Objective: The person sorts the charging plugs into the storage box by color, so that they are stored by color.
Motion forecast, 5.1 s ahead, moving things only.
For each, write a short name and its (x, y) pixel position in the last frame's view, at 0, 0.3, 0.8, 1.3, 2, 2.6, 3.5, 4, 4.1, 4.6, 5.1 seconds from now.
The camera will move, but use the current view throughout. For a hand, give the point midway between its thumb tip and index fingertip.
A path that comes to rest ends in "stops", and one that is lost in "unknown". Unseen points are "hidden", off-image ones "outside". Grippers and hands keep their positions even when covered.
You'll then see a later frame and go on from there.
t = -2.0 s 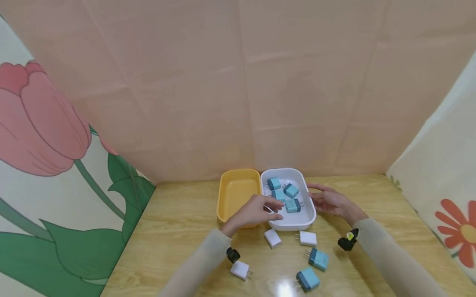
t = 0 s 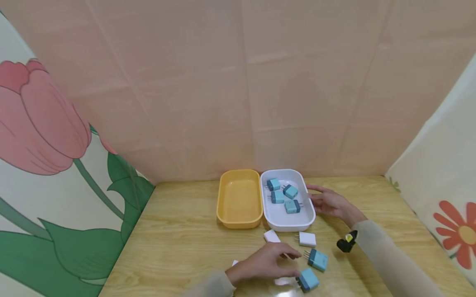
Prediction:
blue charging plug: (308, 280) (308, 280) (308, 280) (308, 281) (306, 281) (305, 282) (306, 282) (302, 279) (301, 278) (298, 272) (296, 266)
left hand: (309, 266) (312, 276) (317, 281) (319, 281) (314, 281) (314, 283) (312, 282) (310, 280) (309, 279) (304, 272) (302, 265)

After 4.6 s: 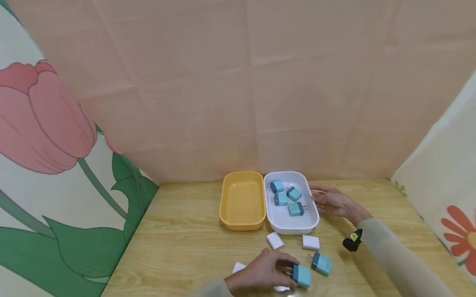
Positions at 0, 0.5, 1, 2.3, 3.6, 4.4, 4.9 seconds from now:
blue charging plug: (301, 276) (299, 269) (294, 256) (278, 218) (276, 202) (280, 198) (282, 197)
left hand: (308, 276) (305, 268) (301, 256) (284, 219) (282, 203) (288, 199) (289, 199)

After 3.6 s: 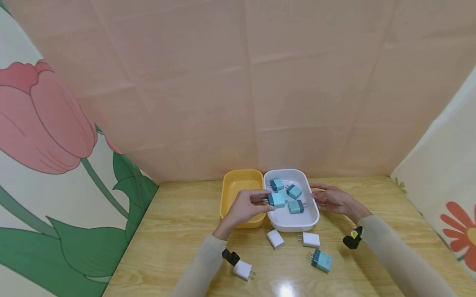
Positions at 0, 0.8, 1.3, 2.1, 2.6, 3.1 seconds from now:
blue charging plug: (277, 200) (281, 196) (283, 195) (284, 196) stops
left hand: (283, 201) (288, 197) (290, 197) (291, 196) stops

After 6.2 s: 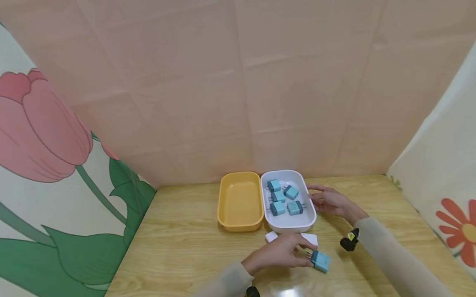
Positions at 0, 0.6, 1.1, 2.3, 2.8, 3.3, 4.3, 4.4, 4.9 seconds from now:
left hand: (324, 258) (323, 259) (325, 260) (327, 269) stops

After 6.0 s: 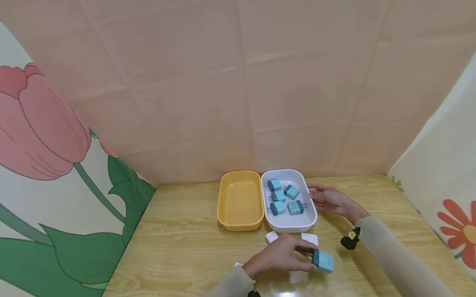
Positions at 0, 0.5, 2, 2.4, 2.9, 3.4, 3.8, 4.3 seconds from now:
blue charging plug: (323, 261) (319, 251) (299, 218) (295, 212) (292, 206) stops
left hand: (327, 260) (323, 252) (303, 218) (299, 212) (297, 208) stops

